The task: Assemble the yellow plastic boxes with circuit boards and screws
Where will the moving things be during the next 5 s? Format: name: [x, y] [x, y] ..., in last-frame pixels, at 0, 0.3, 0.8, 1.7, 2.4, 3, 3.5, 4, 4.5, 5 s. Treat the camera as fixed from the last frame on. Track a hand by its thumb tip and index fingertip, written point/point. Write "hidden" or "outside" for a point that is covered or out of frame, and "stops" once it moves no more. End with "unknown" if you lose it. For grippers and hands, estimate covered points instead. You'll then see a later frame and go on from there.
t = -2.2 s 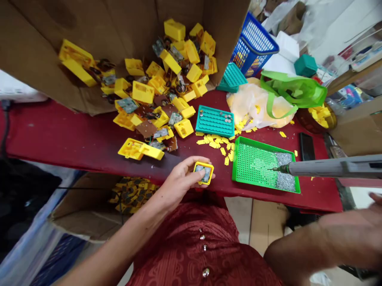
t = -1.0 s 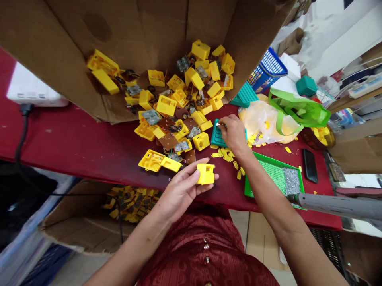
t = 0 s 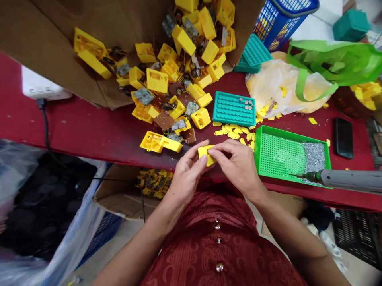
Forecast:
yellow plastic box: [207, 155] [211, 157] [212, 161] [203, 154] [207, 156] [211, 161] [206, 159] [200, 159] [203, 159] [206, 158]
small yellow battery cover: hidden hidden hidden hidden hidden hidden hidden hidden [219, 133] [216, 157]
silver button batteries: [212, 145] [212, 152] [211, 157] [200, 151] [208, 155] [208, 158] [203, 156] [197, 155] [200, 156] [205, 155]
left hand: [210, 154]/[209, 142] [211, 154]/[213, 145] [211, 156]/[215, 147] [211, 155]/[205, 143] [220, 160]/[212, 146] [218, 161]/[216, 149] [211, 157]/[211, 147] [204, 158]/[204, 147] [207, 158]/[206, 147] [213, 162]/[207, 146]
right hand: [213, 150]/[208, 152] [220, 150]/[216, 149] [214, 155]/[222, 153] [245, 108]/[241, 111] [212, 156]/[212, 158] [231, 142]/[238, 143] [225, 145]/[223, 149] [219, 141]/[217, 146] [224, 134]/[218, 134] [221, 152]/[220, 153]

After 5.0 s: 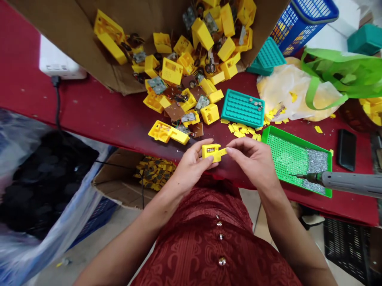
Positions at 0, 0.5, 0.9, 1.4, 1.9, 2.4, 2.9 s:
yellow plastic box: [211, 153] [215, 155] [214, 157] [220, 166] [226, 156] [250, 164] [255, 164]
grey electric screwdriver: [349, 183] [349, 183] [349, 183] [349, 183] [349, 183] outside outside
small yellow battery cover: [221, 152] [218, 153] [215, 154] [219, 164] [226, 152] [251, 161] [256, 161]
left hand: [218, 157]/[213, 142] [224, 160]/[220, 144] [216, 150]/[216, 145] [228, 171]/[228, 157] [237, 161]/[229, 143] [260, 170]/[251, 155] [264, 170]/[257, 155]
right hand: [227, 148]/[226, 149] [221, 152]/[221, 156] [225, 147]/[225, 144] [222, 163]/[222, 159] unknown

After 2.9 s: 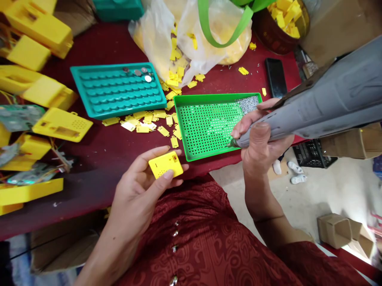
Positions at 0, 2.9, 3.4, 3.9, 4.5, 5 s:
yellow plastic box: [166, 166] [180, 188] [70, 255] hidden hidden hidden
yellow plastic box: [33, 191] [33, 191] [33, 191] [33, 191] outside outside
left hand: [178, 168]/[169, 150] [178, 183]/[189, 173] [81, 253]/[97, 234] outside outside outside

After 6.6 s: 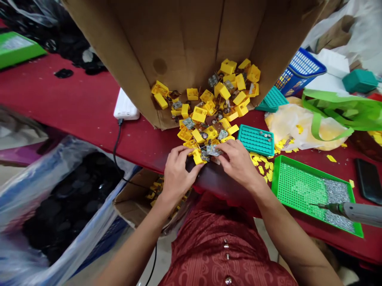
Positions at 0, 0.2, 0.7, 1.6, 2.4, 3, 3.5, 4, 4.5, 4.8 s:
yellow plastic box: [199, 156] [197, 150] [206, 153] [216, 178] [226, 184] [225, 176] [226, 179] [230, 184] [233, 187] [234, 187]
circuit board with wired speaker: [212, 150] [213, 148] [230, 140] hidden [243, 183] [235, 167] [232, 169] [237, 171] [244, 176] [248, 180]
left hand: [200, 162]/[193, 150] [201, 157]/[192, 145] [213, 154]/[204, 143] [227, 178]/[217, 170] [235, 180]/[229, 177] [233, 172]/[225, 168] [235, 177]/[228, 174] [234, 183]/[233, 175] [237, 188]/[235, 175] [239, 190]/[237, 175]
right hand: [218, 153]/[214, 150] [221, 142]/[218, 142] [236, 136]/[234, 130] [225, 154]/[227, 157] [240, 162]/[243, 166] [252, 167]/[251, 163] [250, 178]/[243, 179] [245, 184]/[242, 184] [242, 189]/[238, 189] [244, 192]/[237, 197]

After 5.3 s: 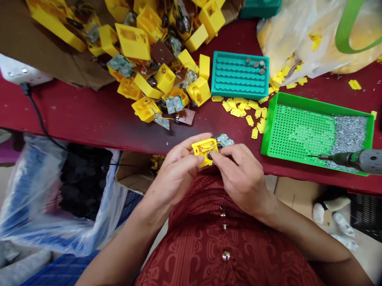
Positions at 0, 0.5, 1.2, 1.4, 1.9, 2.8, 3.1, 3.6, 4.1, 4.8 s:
yellow plastic box: [205, 152] [205, 156] [195, 156] [193, 158] [180, 154] [184, 165] [193, 166] [197, 164] [201, 158] [204, 160]
circuit board with wired speaker: [224, 141] [223, 142] [222, 144] [216, 145] [182, 146] [190, 168] [197, 167] [201, 168] [202, 163] [204, 161]
left hand: [212, 154]/[212, 136] [217, 157]/[209, 141] [209, 158]/[202, 142] [206, 159]/[200, 143] [171, 146]/[184, 141] [185, 170]/[194, 147] [202, 179]/[202, 148] [206, 178]/[206, 146] [211, 169]/[204, 142] [211, 160]/[209, 143]
right hand: [216, 160]/[211, 160] [224, 161]/[213, 156] [228, 148]/[224, 131] [225, 133]/[216, 142] [189, 151]/[187, 152] [202, 165]/[194, 169] [208, 162]/[201, 166] [212, 163]/[206, 167] [213, 160]/[206, 168] [213, 157]/[206, 156]

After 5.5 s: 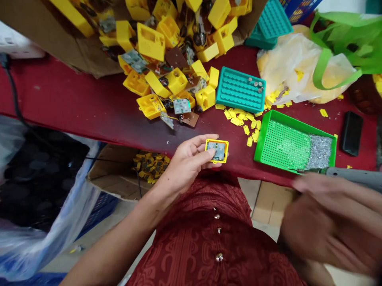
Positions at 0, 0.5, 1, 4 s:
grey electric screwdriver: [352, 175] outside outside hidden
yellow plastic box: [217, 151] [249, 162] [256, 161] [257, 171]
circuit board with wired speaker: [217, 151] [249, 162] [256, 162] [259, 172]
left hand: [224, 150]/[220, 138] [261, 163]/[250, 150] [263, 161]/[259, 152] [261, 175]/[268, 166]

